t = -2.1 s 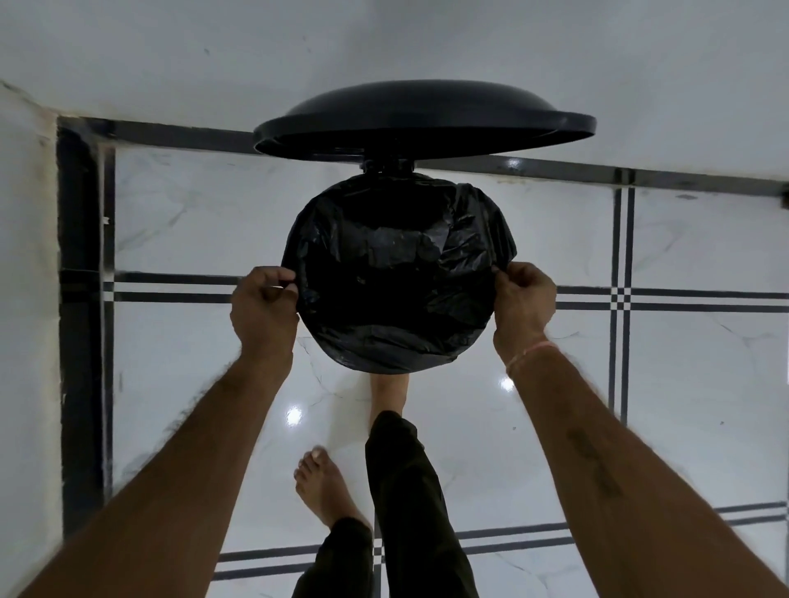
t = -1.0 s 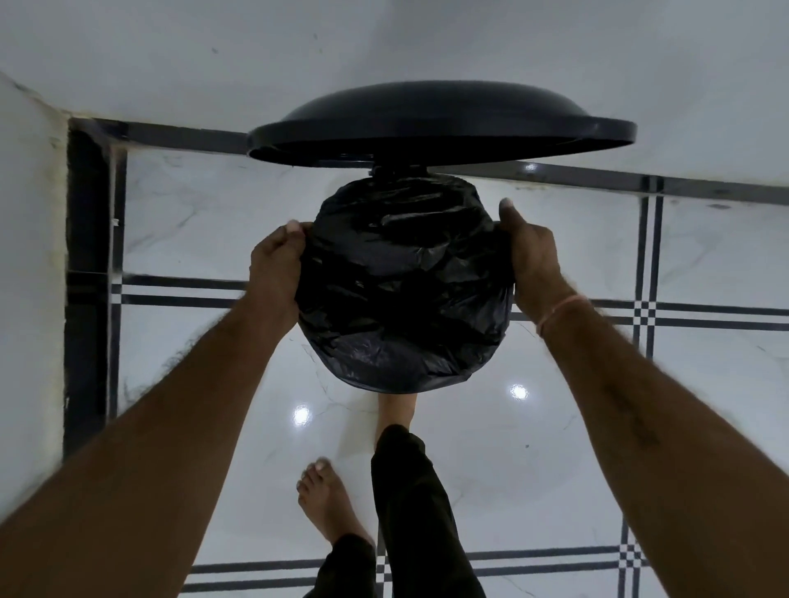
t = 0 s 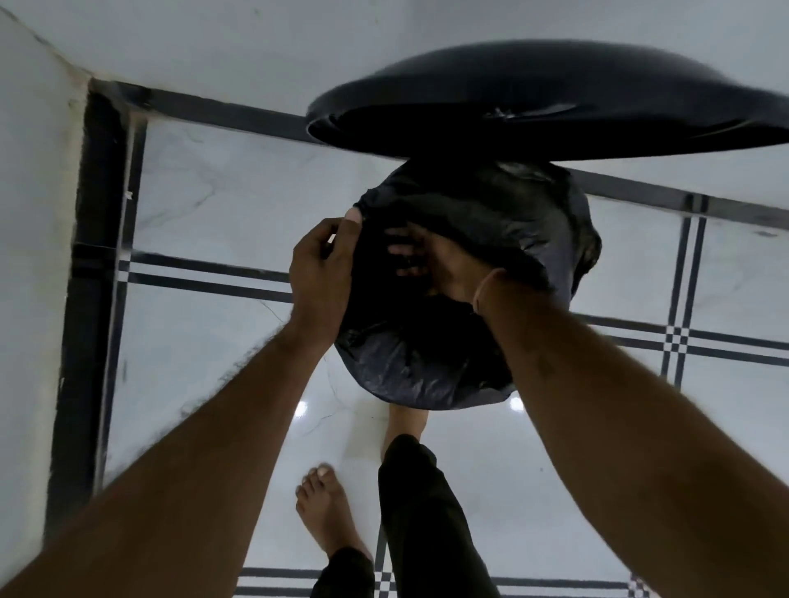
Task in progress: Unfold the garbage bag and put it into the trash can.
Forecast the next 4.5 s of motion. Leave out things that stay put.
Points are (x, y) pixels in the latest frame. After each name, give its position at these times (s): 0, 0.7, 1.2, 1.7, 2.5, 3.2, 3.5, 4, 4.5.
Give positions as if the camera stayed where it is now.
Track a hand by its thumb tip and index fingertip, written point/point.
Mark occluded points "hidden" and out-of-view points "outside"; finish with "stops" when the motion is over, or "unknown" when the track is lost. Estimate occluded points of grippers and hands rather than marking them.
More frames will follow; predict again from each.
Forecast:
left hand: (356, 212)/(366, 249) (354, 210)/(366, 249) (355, 210)/(357, 257) (354, 209)/(362, 256) (391, 171)/(385, 198) (348, 190)/(370, 214) (348, 201)/(362, 234) (334, 233)/(352, 251) (343, 273)/(357, 276)
right hand: (409, 226)/(387, 236) (433, 223)/(416, 235) (457, 279)/(455, 292) (371, 312)/(374, 311) (517, 192)/(510, 193) (519, 184)/(527, 219) (525, 189)/(534, 224) (548, 221)/(518, 262) (564, 219)/(517, 263)

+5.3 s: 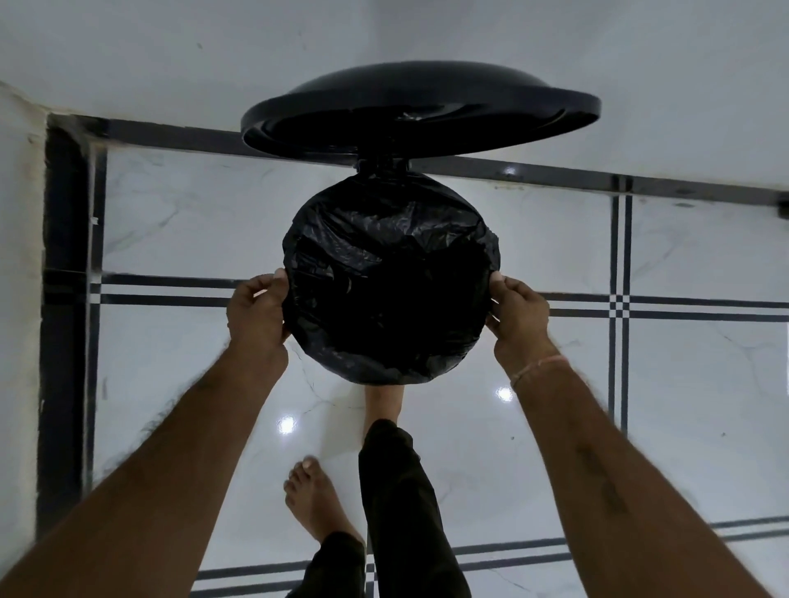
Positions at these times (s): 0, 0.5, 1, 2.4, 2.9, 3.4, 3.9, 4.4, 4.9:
left hand: (287, 270)/(285, 274) (285, 287)/(301, 296) (304, 338)/(331, 331) (293, 310)/(290, 308) (291, 306)/(293, 306) (281, 284)/(293, 298) (281, 298)/(287, 308) (286, 303)/(294, 310) (288, 296)/(306, 303)
right hand: (489, 277)/(487, 285) (489, 276)/(465, 285) (478, 321)/(462, 321) (486, 307)/(494, 303) (485, 302)/(480, 292) (486, 272)/(489, 290) (485, 294)/(480, 291) (484, 297)/(482, 299) (483, 283)/(464, 291)

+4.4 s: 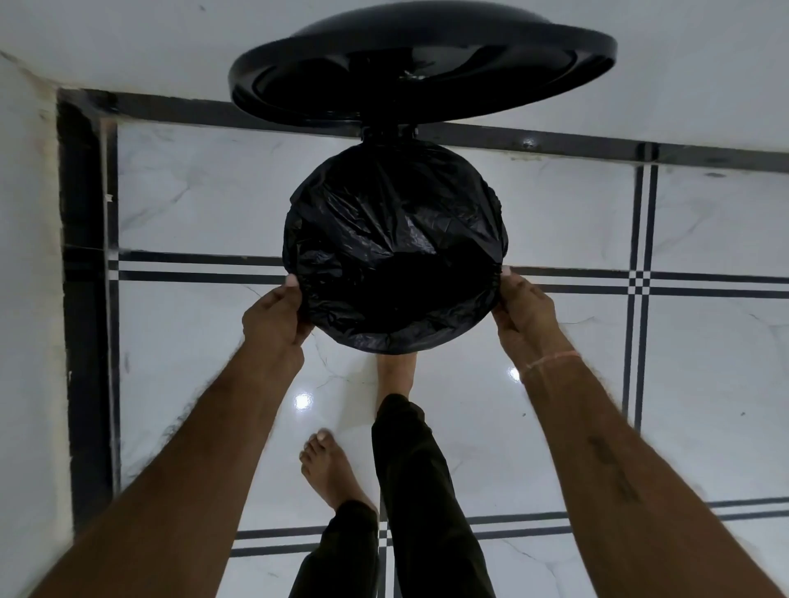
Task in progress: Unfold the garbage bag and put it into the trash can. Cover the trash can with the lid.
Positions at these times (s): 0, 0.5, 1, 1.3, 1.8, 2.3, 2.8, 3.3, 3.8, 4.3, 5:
black garbage bag: (394, 248) (397, 245) (393, 242) (373, 234) (353, 234) (374, 234) (384, 244) (395, 250) (427, 258) (427, 258) hidden
round black trash can lid: (420, 64) (420, 64) (420, 64) (420, 64) (420, 64) (420, 64) (420, 64) (420, 64) (420, 64) (428, 126) (399, 246)
left hand: (298, 277)/(306, 284) (299, 270)/(318, 277) (293, 260)/(319, 267) (293, 262)/(324, 268) (297, 262)/(327, 271) (294, 263)/(325, 275) (285, 262)/(315, 272) (293, 269)/(311, 276) (228, 182)/(271, 219) (344, 75)/(299, 111) (363, 293)/(301, 259)
right hand: (498, 271)/(496, 273) (498, 256)/(477, 265) (502, 254)/(486, 274) (325, 229)/(333, 249) (379, 208)/(386, 209) (340, 272)/(343, 261) (453, 266)/(479, 244) (516, 251)/(484, 266) (577, 169)/(555, 177) (547, 97)/(539, 115) (449, 291)/(498, 262)

